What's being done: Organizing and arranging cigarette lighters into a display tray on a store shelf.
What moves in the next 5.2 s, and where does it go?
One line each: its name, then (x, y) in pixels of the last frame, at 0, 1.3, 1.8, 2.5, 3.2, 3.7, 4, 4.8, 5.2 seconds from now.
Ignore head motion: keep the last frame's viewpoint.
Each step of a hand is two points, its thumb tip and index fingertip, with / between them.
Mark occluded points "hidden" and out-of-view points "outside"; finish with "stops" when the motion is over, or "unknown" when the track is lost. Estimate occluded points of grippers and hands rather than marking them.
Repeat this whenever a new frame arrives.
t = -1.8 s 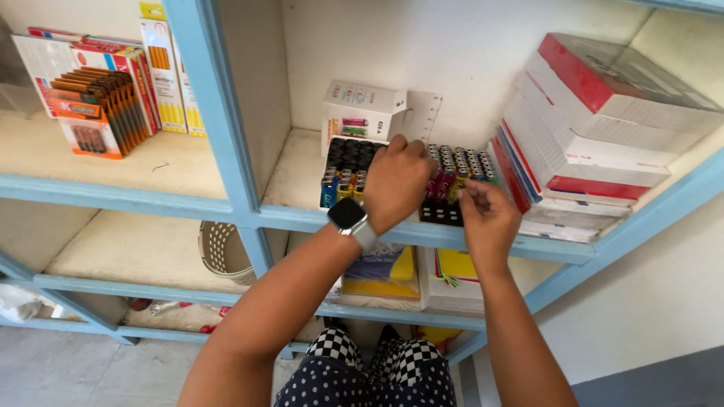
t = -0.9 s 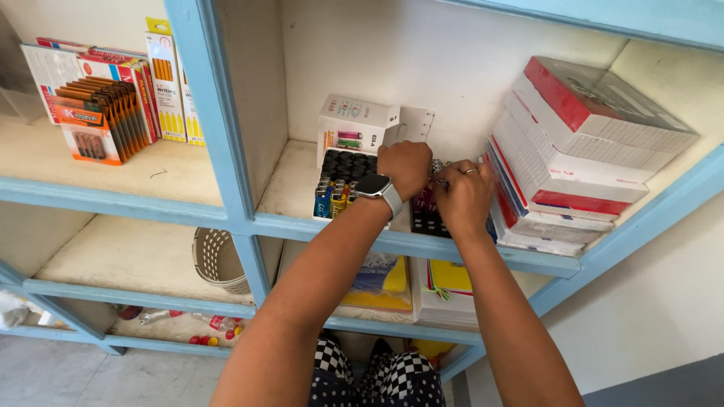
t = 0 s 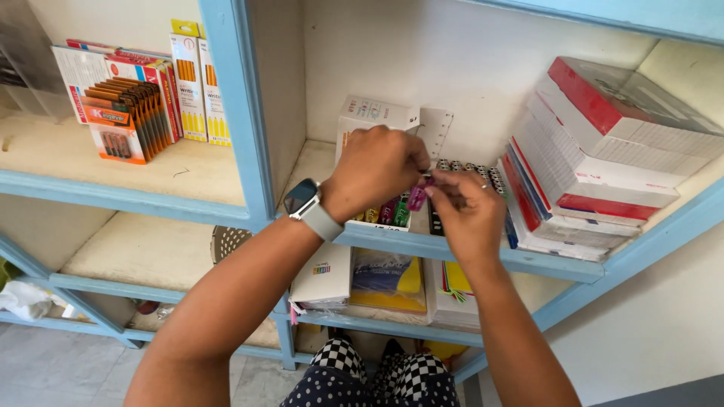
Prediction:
purple lighter: (417, 197) (388, 212) (388, 213) (388, 214) hidden hidden hidden hidden hidden
purple lighter: hidden (445, 193) (445, 193) (445, 193) (461, 198) hidden hidden (413, 216) (403, 220)
green lighter: (402, 211) hidden hidden hidden (495, 199) hidden hidden (495, 208) (495, 208)
left hand: (416, 173)/(420, 169) (386, 198)/(390, 193) (395, 208)/(396, 202) (385, 207)/(388, 199) (453, 182)/(455, 179) (458, 184)/(454, 179) (461, 180)/(461, 172) (414, 193)/(415, 186) (408, 205)/(408, 198)
right hand: (429, 189)/(435, 171) (395, 204)/(401, 196) (401, 213)/(407, 205) (394, 211)/(400, 202) (483, 196)/(487, 185) (472, 195)/(469, 186) (475, 191)/(476, 179) (419, 205)/(427, 187) (414, 213)/(419, 198)

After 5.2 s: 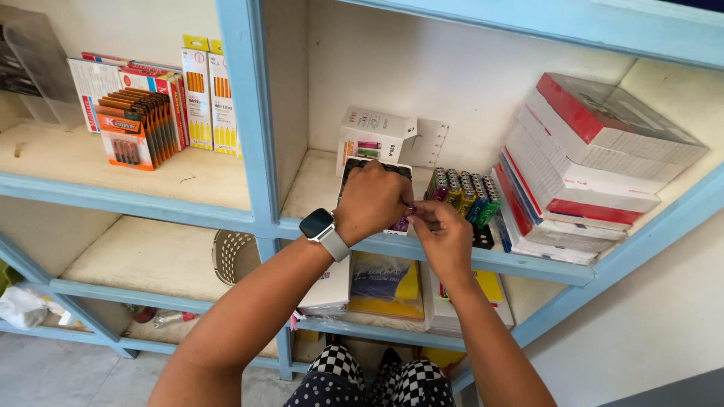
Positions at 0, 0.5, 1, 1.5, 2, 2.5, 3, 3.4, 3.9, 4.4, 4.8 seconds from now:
purple lighter: (403, 219) (403, 222) (408, 217) (410, 213) (411, 209) (413, 204) (438, 190) stops
white lighter display tray: (379, 192) (379, 192) (379, 192) (379, 192) (379, 192) (379, 192) (377, 196) (390, 194) (401, 193) (412, 189) (412, 189)
white cardboard lighter box: (376, 138) (376, 138) (376, 138) (376, 138) (376, 138) (376, 138) (376, 138) (376, 138) (376, 138) (374, 135) (343, 126)
left hand: (406, 209)/(406, 202) (403, 205)/(405, 201) (407, 206)/(405, 203) (408, 210)/(410, 204) (403, 211)/(404, 207) (397, 219)/(402, 202) (353, 229)/(334, 180) (363, 223)/(350, 178) (369, 219)/(367, 182) (396, 149)/(405, 136) (331, 118)/(319, 100)
right hand: (411, 217)/(417, 203) (409, 211)/(418, 198) (411, 210)/(426, 193) (407, 221)/(419, 200) (408, 222)/(414, 191) (401, 229)/(418, 207) (401, 238)/(415, 214) (416, 232)/(430, 206) (450, 239)/(459, 227) (458, 232)/(463, 231) (459, 229)/(463, 227)

